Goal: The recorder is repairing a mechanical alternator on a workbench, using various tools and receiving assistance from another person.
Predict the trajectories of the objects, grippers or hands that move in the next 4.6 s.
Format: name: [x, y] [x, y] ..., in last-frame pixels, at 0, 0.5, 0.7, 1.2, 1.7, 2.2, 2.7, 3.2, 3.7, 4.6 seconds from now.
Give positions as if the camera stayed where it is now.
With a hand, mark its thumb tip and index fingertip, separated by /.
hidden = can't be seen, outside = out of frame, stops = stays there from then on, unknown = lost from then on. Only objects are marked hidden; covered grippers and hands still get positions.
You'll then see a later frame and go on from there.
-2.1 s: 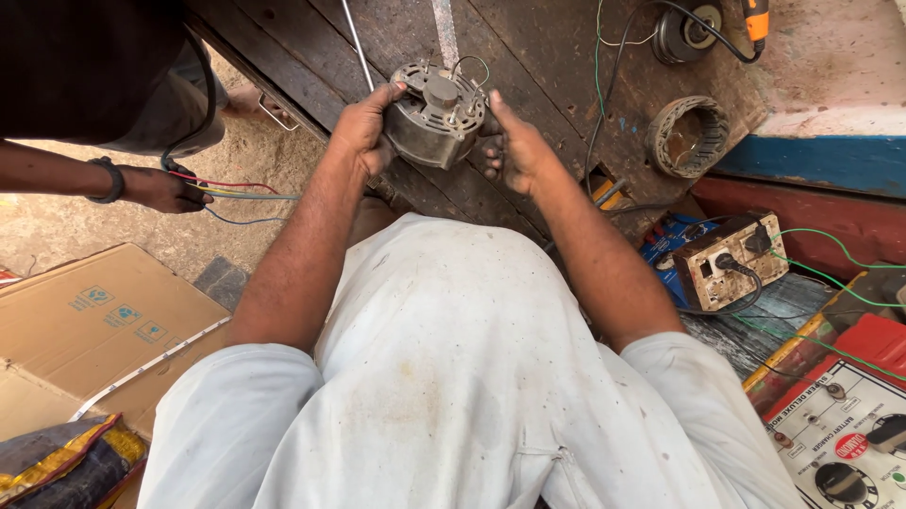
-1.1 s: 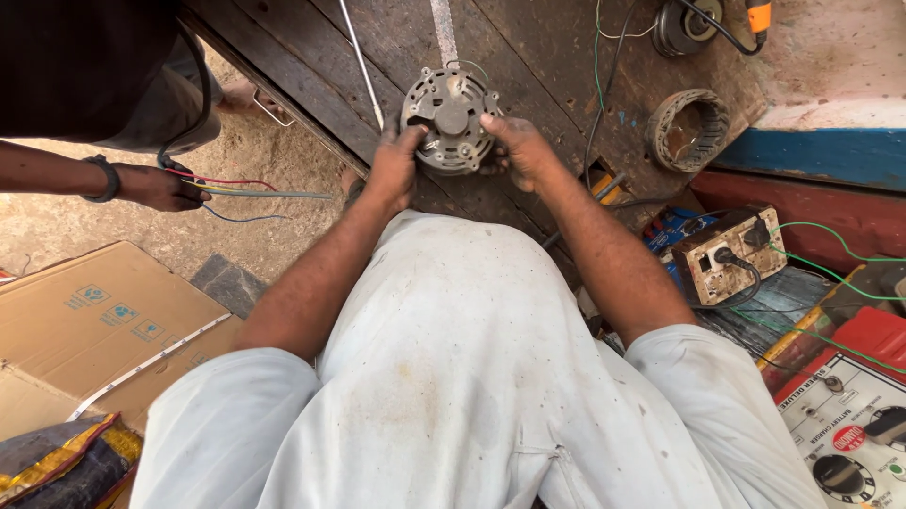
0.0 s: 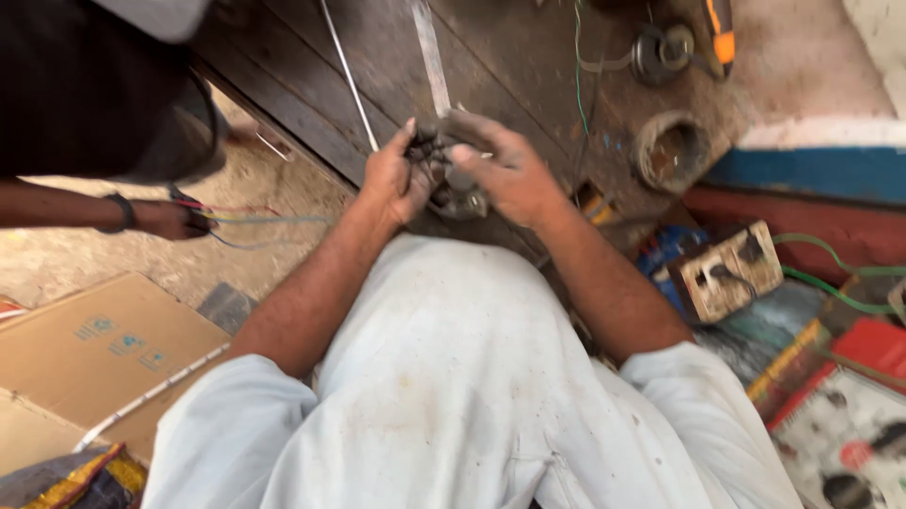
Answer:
round grey alternator housing: [453, 177] [453, 177] [453, 177] [453, 177] [453, 177] [453, 177] [453, 177] [453, 177] [453, 177] [473, 144]
wooden tool drawer with metal handle: [269, 124] [269, 124] [269, 124] [269, 124] [308, 115] [302, 135] [293, 147] stops
left hand: [413, 123]/[433, 135] outside outside [307, 153]/[277, 151] [367, 161]/[342, 143] [343, 198]/[317, 181] [278, 193]/[232, 178] [278, 147]/[279, 128] [282, 172]/[285, 146] [466, 197]/[432, 109]
right hand: [458, 153]/[449, 120] [525, 119]/[517, 113] [538, 140]/[534, 135] [531, 157]/[535, 154] [537, 162]/[541, 159] [549, 153]/[553, 145] [552, 168]/[555, 160] [553, 180]/[558, 171] [570, 204]/[568, 198] [534, 249]/[547, 198]

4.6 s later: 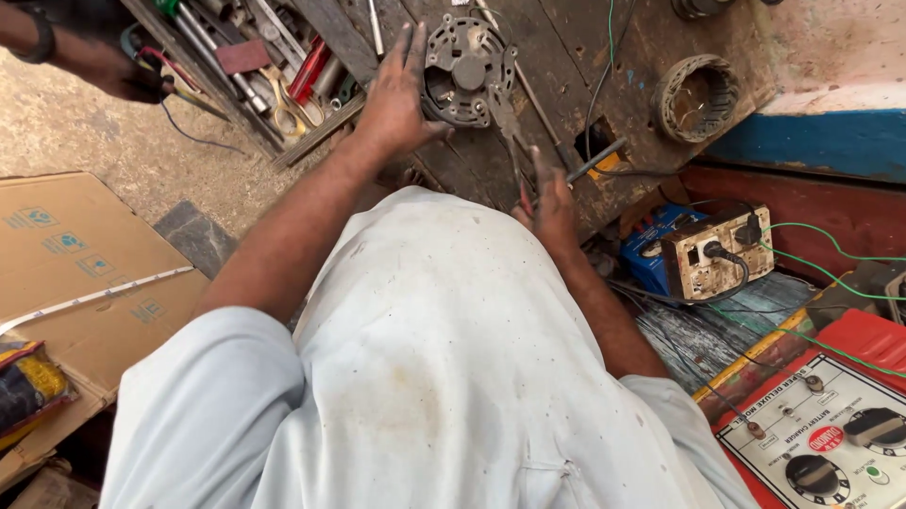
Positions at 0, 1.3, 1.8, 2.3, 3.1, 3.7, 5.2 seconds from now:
round grey alternator housing: [464, 72] [457, 80] [456, 78] [455, 75] [441, 89] [443, 93] [459, 90]
red-handled pliers: [514, 144] [515, 118] [505, 120] [554, 118] [534, 124] [529, 94] [537, 76]
left hand: [450, 137]/[420, 21] [451, 139]/[438, 38] [450, 137]/[436, 37] [477, 107]/[483, 79] [460, 115]/[470, 99] [457, 107]/[482, 99] [458, 40]/[450, 47]
right hand: [518, 206]/[540, 148] [511, 190]/[533, 128] [511, 190]/[532, 128] [533, 185]/[571, 134] [522, 184]/[556, 133] [513, 161]/[545, 109] [500, 122]/[506, 104]

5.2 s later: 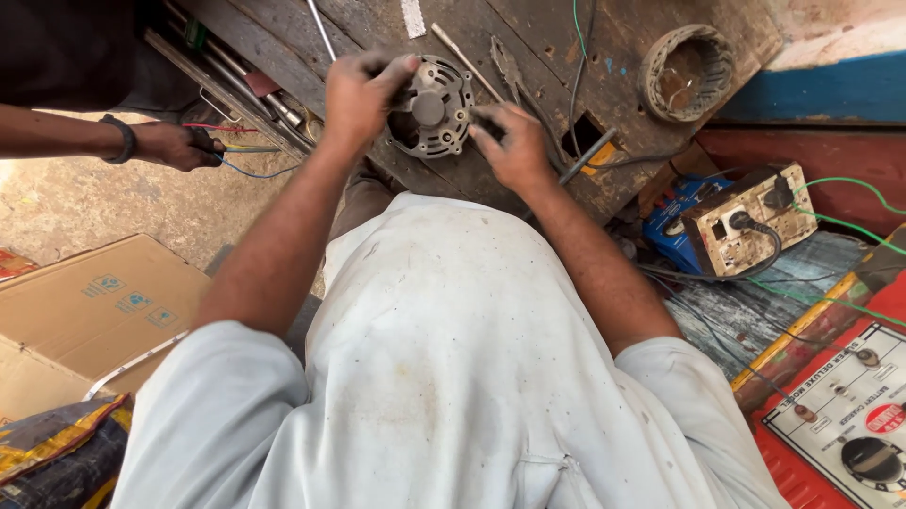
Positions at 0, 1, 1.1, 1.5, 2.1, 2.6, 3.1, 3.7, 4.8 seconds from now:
round grey alternator housing: [428, 107] [431, 113] [431, 113] [425, 110] [432, 110] [437, 80] [464, 41] [446, 61] [444, 83]
left hand: [412, 64]/[409, 70] [363, 108]/[371, 100] [360, 110]/[371, 108] [376, 124]/[378, 136] [410, 116]/[383, 98] [406, 86]/[379, 60] outside outside [382, 138]/[401, 124]
right hand: [473, 130]/[476, 112] [466, 131]/[471, 114] [468, 132]/[471, 114] [471, 122]/[473, 96] [458, 121]/[479, 85] [471, 102]/[502, 63] [504, 87]/[513, 39] [471, 119]/[517, 55] [483, 73]/[476, 45]

